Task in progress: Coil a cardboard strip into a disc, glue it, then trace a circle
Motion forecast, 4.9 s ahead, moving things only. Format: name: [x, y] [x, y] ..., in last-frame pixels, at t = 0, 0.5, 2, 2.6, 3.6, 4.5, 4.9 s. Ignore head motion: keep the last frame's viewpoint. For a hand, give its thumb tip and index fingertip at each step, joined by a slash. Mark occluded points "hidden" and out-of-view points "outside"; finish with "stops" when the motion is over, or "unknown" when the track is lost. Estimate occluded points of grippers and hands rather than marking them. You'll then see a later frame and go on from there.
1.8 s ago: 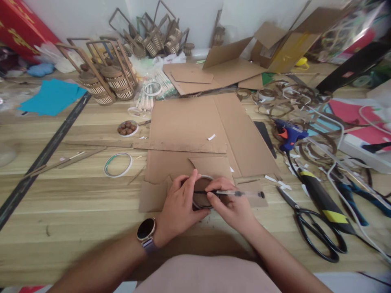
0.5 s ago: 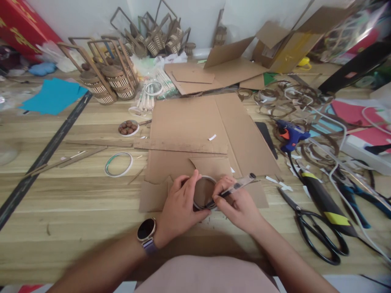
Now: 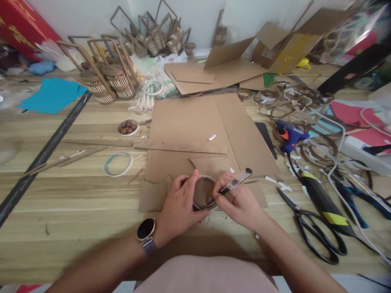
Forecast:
clear pen with black tip: [230, 186] [225, 187] [220, 176] [220, 174] [232, 189] [240, 192] [242, 198]
left hand: [205, 209]/[200, 170] [207, 209]/[200, 170] [207, 210]/[204, 177] [207, 209]/[204, 176] [205, 208]/[199, 168] stops
right hand: [217, 195]/[217, 200] [215, 195]/[216, 200] [216, 187]/[219, 194] [215, 184]/[217, 190] [212, 192]/[208, 193] [215, 185]/[212, 186] [217, 188]/[213, 190]

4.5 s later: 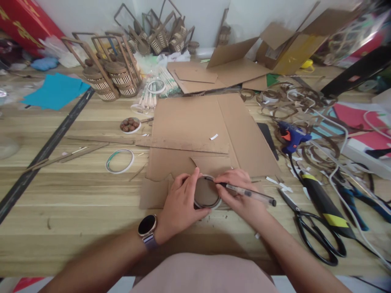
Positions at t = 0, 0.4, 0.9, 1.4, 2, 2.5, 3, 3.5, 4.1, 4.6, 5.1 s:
clear pen with black tip: [241, 191] [242, 197] [257, 200] [237, 198] [236, 197] [255, 200] [239, 204] [250, 217] [235, 193] [237, 207] [236, 189]
left hand: [205, 207]/[200, 167] [205, 208]/[201, 168] [205, 207]/[201, 169] [206, 208]/[202, 170] [216, 206]/[210, 176] stops
right hand: [216, 184]/[212, 185] [218, 187]/[214, 188] [228, 186]/[221, 186] [218, 198]/[218, 188] [219, 197]/[218, 189] [232, 190]/[222, 182] [219, 191]/[214, 190] [228, 200]/[225, 203] [220, 189]/[222, 195] [220, 192]/[219, 197] [219, 188]/[222, 194]

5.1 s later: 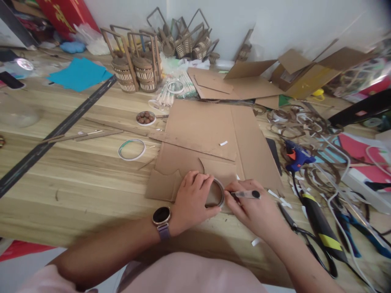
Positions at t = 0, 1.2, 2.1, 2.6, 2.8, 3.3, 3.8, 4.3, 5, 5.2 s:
clear pen with black tip: [242, 194] [224, 172] [249, 185] [239, 201] [243, 203] [239, 210] [245, 199] [230, 184] [235, 195] [236, 197]
left hand: [217, 206]/[214, 180] [217, 207]/[214, 180] [215, 206]/[210, 170] [213, 203]/[209, 170] [214, 205]/[210, 171] [214, 204]/[211, 171] [215, 204]/[210, 167] stops
right hand: [226, 190]/[227, 196] [216, 182]/[223, 189] [231, 183]/[227, 184] [216, 192]/[213, 192] [224, 193]/[220, 192] [221, 195]/[216, 195] [228, 192]/[224, 192] [216, 191]/[214, 191] [217, 192]/[215, 194] [221, 197]/[220, 201]

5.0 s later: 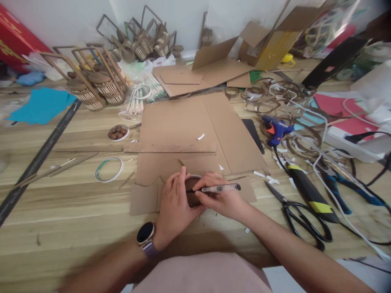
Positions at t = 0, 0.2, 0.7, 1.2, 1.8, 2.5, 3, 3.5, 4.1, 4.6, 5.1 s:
clear pen with black tip: [215, 189] [216, 191] [213, 186] [233, 165] [235, 161] [221, 169] [220, 174] [228, 187] stops
white tape roll: [193, 191] [193, 191] [194, 192] [197, 192] [214, 170] [204, 181] [201, 187] stops
cardboard scrap with curved cutouts: [192, 196] [192, 196] [192, 196] [192, 196] [191, 194] [184, 210] stops
left hand: [201, 200]/[186, 166] [200, 200]/[187, 166] [202, 201]/[189, 168] [203, 203]/[192, 171] [191, 205]/[187, 175] [171, 222]/[179, 197] [191, 208]/[192, 182] [199, 206]/[193, 169] [200, 203]/[192, 169] stops
right hand: [198, 191]/[196, 194] [201, 195]/[201, 199] [202, 194]/[202, 198] [211, 172]/[207, 176] [226, 168]/[227, 167] [217, 174]/[215, 174] [212, 177]/[213, 179] [216, 194]/[217, 186] stops

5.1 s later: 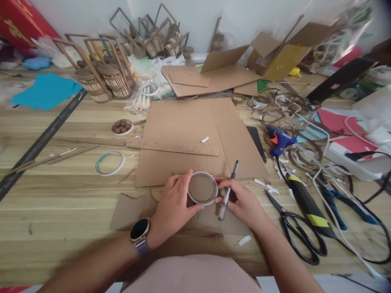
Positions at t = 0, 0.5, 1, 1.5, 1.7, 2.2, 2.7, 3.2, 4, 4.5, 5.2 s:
clear pen with black tip: [229, 190] [229, 190] [231, 190] [230, 190] [230, 190] [229, 190] [229, 191] [233, 191] [230, 191] [229, 191] [259, 197]
left hand: [198, 204]/[195, 172] [198, 204]/[195, 172] [200, 207]/[197, 172] [200, 206]/[198, 173] [199, 207]/[196, 173] [197, 206]/[195, 173] [197, 205]/[196, 172] [193, 199]/[190, 170] [204, 202]/[205, 170] [205, 203]/[204, 170] [204, 202]/[199, 167]
right hand: [216, 197]/[217, 190] [216, 197]/[217, 190] [217, 198]/[219, 190] [217, 196]/[218, 190] [217, 196]/[218, 190] [217, 196]/[216, 190] [217, 196]/[216, 189] [222, 193]/[220, 188] [220, 193]/[217, 188] [220, 193]/[217, 188] [236, 185]/[227, 179]

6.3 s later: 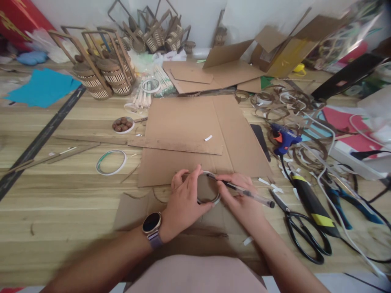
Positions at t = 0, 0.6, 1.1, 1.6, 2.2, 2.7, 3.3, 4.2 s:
clear pen with black tip: [242, 191] [241, 191] [230, 195] [229, 197] [231, 198] [231, 191] [231, 179] [223, 173]
right hand: [218, 181]/[215, 182] [218, 182]/[215, 182] [209, 187]/[205, 186] [208, 189]/[204, 187] [208, 192]/[205, 192] [211, 189]/[208, 193] [215, 185]/[214, 192] [215, 182]/[221, 191]

